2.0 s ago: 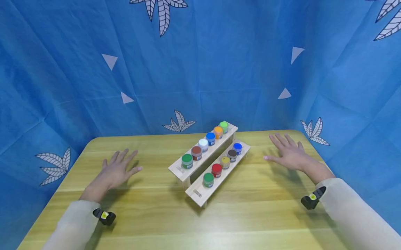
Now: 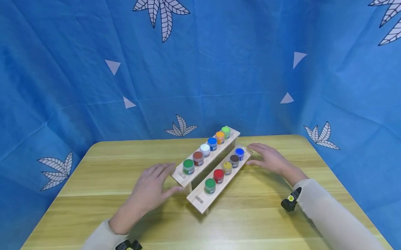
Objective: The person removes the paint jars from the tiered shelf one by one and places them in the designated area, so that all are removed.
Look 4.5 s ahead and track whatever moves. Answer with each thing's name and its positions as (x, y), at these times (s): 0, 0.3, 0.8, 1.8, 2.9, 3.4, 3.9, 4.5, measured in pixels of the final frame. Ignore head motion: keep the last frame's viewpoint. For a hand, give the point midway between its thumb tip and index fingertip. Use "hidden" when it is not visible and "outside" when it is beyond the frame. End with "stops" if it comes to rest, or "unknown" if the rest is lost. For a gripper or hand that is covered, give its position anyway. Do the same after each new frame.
wooden two-tier shelf: (212, 169) (212, 170) (210, 169) (202, 164) (200, 158) stops
dark green paint jar: (189, 167) (188, 166) (186, 165) (174, 155) (171, 141) stops
reddish-brown paint jar: (198, 158) (198, 158) (196, 157) (186, 151) (183, 141) stops
white paint jar: (205, 150) (205, 150) (203, 150) (196, 146) (194, 140) stops
blue paint jar: (212, 144) (213, 144) (211, 143) (206, 143) (205, 139) stops
green paint jar: (210, 185) (210, 185) (207, 185) (188, 180) (179, 168) (178, 165) stops
red paint jar: (219, 176) (219, 176) (216, 176) (201, 174) (191, 167) stops
ochre yellow paint jar: (227, 168) (227, 168) (225, 168) (213, 171) (204, 167) stops
dark brown paint jar: (234, 160) (234, 160) (233, 161) (224, 167) (216, 167) stops
deep blue paint jar: (239, 153) (240, 154) (239, 155) (233, 162) (226, 165) stops
left hand: (181, 176) (184, 178) (182, 175) (165, 163) (163, 146) (164, 143) (168, 142) unknown
right hand: (248, 154) (245, 156) (244, 158) (242, 167) (237, 174) (234, 172) (232, 170) (233, 169)

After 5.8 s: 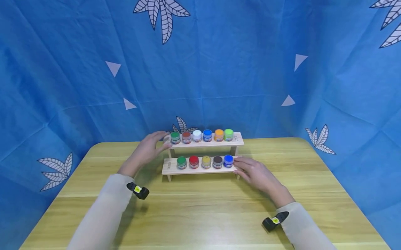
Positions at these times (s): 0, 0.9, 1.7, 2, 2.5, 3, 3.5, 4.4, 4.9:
dark green paint jar: (175, 138) (175, 138) (175, 147) (177, 153) (186, 165) (203, 175) (218, 181) (232, 192) (232, 195)
left hand: (172, 138) (180, 136) (181, 146) (183, 152) (192, 163) (208, 173) (224, 179) (237, 190) (237, 194)

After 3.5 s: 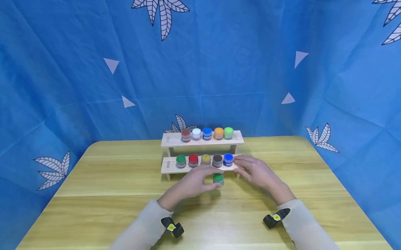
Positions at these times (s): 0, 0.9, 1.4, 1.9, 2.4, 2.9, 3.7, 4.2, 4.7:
dark green paint jar: (218, 180) (232, 191) (232, 194) stops
left hand: (224, 178) (237, 189) (237, 193) (234, 186) (226, 171) (209, 157) (191, 137) stops

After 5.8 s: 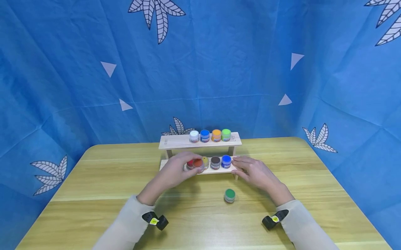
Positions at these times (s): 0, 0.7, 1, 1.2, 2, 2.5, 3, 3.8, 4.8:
reddish-brown paint jar: (199, 165) (211, 177) (214, 182) (216, 185) (217, 194) stops
left hand: (204, 163) (216, 175) (219, 180) (221, 183) (222, 195) (222, 195) (223, 191) (207, 153) (200, 134)

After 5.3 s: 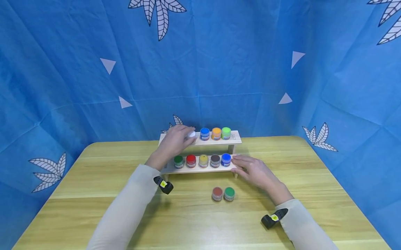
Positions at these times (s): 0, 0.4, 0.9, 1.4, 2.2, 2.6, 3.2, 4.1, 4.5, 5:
white paint jar: (191, 135) (189, 140) (193, 151) (196, 161) (201, 181) (204, 188) (206, 194) stops
left hand: (197, 134) (195, 138) (198, 149) (202, 159) (207, 180) (210, 189) (211, 195) (210, 166) (208, 145) (206, 131)

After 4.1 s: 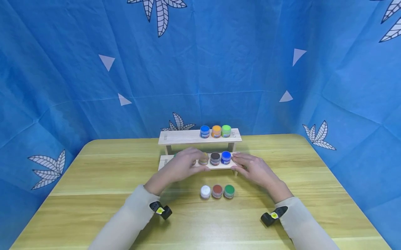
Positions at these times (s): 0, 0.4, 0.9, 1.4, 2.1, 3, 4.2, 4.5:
blue paint jar: (205, 131) (205, 131) (205, 131) (205, 131) (205, 131) (198, 137) (192, 165) (192, 173)
left hand: (210, 164) (208, 143) (206, 129) (209, 127) (209, 129) (203, 135) (198, 163) (198, 171)

